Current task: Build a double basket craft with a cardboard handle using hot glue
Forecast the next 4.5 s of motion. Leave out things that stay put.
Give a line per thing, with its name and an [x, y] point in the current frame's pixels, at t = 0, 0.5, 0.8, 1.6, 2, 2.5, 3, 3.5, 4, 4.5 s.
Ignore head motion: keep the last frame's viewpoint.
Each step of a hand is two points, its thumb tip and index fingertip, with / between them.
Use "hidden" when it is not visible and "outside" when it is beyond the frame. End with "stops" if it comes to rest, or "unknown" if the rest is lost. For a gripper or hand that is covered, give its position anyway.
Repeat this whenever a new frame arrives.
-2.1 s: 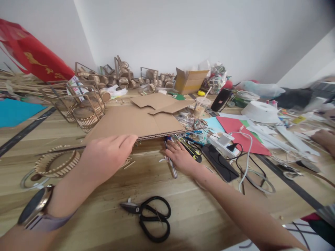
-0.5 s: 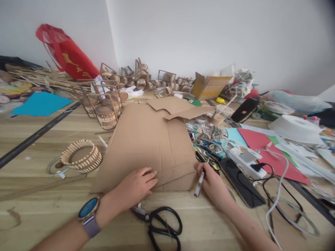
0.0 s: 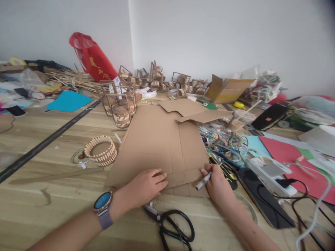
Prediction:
narrow cardboard strip: [173, 180] [172, 180] [172, 180] [169, 181] [170, 181] [165, 180] [166, 180] [165, 178] [167, 182] [168, 181]
black and clear pen: [205, 181] [204, 181] [207, 183] [217, 199] [223, 202] [222, 201] [222, 200] [219, 196] [219, 196] [223, 199]
left hand: [161, 194]/[167, 184] [162, 196]/[167, 186] [160, 191]/[166, 186] [160, 185]/[169, 186] [167, 187]/[176, 187] [188, 190]/[194, 191] [186, 189]/[198, 193] [183, 189]/[197, 192] [186, 195]/[196, 191] [184, 185]/[195, 191]
right hand: [203, 168]/[207, 171] [202, 168]/[206, 171] [204, 170]/[207, 174] [219, 190]/[208, 188] [225, 193]/[216, 196] [223, 194]/[212, 193] [221, 193]/[210, 191] [216, 186]/[211, 183] [219, 187]/[216, 184] [222, 193]/[218, 190]

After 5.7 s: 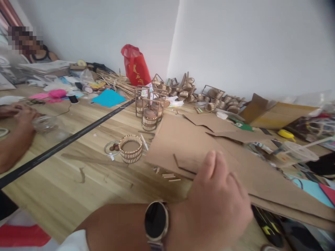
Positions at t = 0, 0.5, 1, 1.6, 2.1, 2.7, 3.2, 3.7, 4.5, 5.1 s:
large cardboard sheet: [215, 155] [214, 156] [198, 166] [190, 161] [195, 161] stops
narrow cardboard strip: [236, 183] [237, 190] [203, 209] [187, 202] [189, 198] [188, 201] [185, 202] stops
black and clear pen: hidden hidden outside [273, 230] [244, 187] [245, 194] outside outside outside outside
left hand: [237, 193]/[232, 178] [222, 187]/[219, 178] [188, 209]/[193, 196] [164, 196]/[180, 194] [162, 190]/[182, 189] [163, 195]/[181, 194] [161, 193]/[178, 196] [161, 188]/[177, 197] [165, 193]/[183, 203] [166, 194]/[183, 203]

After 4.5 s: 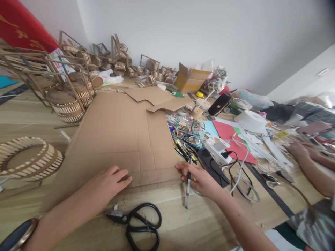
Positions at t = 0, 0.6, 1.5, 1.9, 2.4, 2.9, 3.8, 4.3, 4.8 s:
black and clear pen: [188, 184] [187, 182] [186, 182] [187, 180] [187, 180] [186, 179] [185, 179] [186, 180] [183, 198]
right hand: [187, 178]/[185, 178] [188, 179]/[184, 178] [187, 179]/[182, 178] [186, 177]/[183, 177] [187, 179]/[183, 178] [186, 179]/[182, 178] [189, 178]/[181, 176] [185, 175]/[183, 175] [159, 188]/[154, 194]

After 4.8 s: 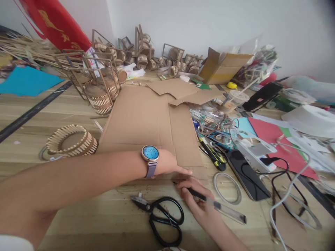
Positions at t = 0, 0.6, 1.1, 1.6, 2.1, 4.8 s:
black and clear pen: [212, 203] [204, 198] [242, 191] [222, 199] [207, 191] [187, 193]
left hand: [160, 168]/[191, 173] [161, 170]/[192, 173] [164, 167]/[191, 175] [169, 169]/[191, 174] [172, 171]/[191, 174] [158, 175]/[151, 173]
right hand: [183, 187]/[177, 191] [179, 185]/[174, 185] [215, 183]/[213, 182] [194, 187]/[191, 188] [183, 184]/[180, 186] [165, 185]/[164, 188]

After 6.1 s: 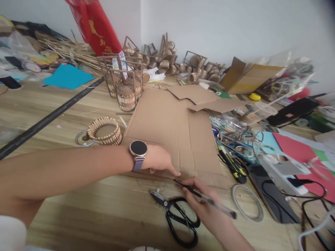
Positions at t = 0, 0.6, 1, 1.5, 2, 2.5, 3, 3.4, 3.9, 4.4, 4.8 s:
large cardboard sheet: [173, 132] [173, 132] [173, 132] [174, 134] [173, 137] [168, 140] stops
narrow cardboard strip: [177, 173] [177, 173] [175, 172] [177, 172] [167, 173] [164, 173] stops
black and clear pen: [206, 199] [199, 191] [197, 187] [201, 187] [185, 187] [181, 189] stops
left hand: [180, 177]/[168, 171] [169, 173]/[168, 175] [120, 162]/[132, 151] [119, 165]/[125, 161] [123, 168]/[131, 160] [118, 170]/[129, 165] [116, 169]/[129, 165] [115, 170]/[129, 165] [115, 170]/[129, 165] [117, 169]/[128, 165] [114, 171]/[127, 166]
right hand: [183, 188]/[180, 189] [191, 180]/[185, 174] [191, 178]/[186, 174] [195, 177]/[189, 174] [178, 177]/[173, 174] [176, 177]/[170, 174] stops

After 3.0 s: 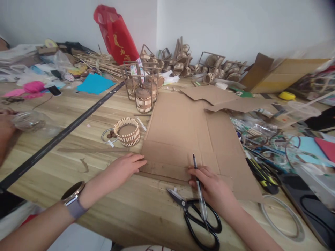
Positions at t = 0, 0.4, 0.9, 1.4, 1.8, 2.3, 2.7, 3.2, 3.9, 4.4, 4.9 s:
left hand: [135, 166]/[146, 163] [134, 166]/[146, 163] [134, 166]/[147, 163] [136, 166]/[145, 163] [134, 167]/[145, 164] [129, 168]/[144, 166] [136, 165]/[144, 166] [144, 160]/[164, 169] [145, 166]/[164, 169] stops

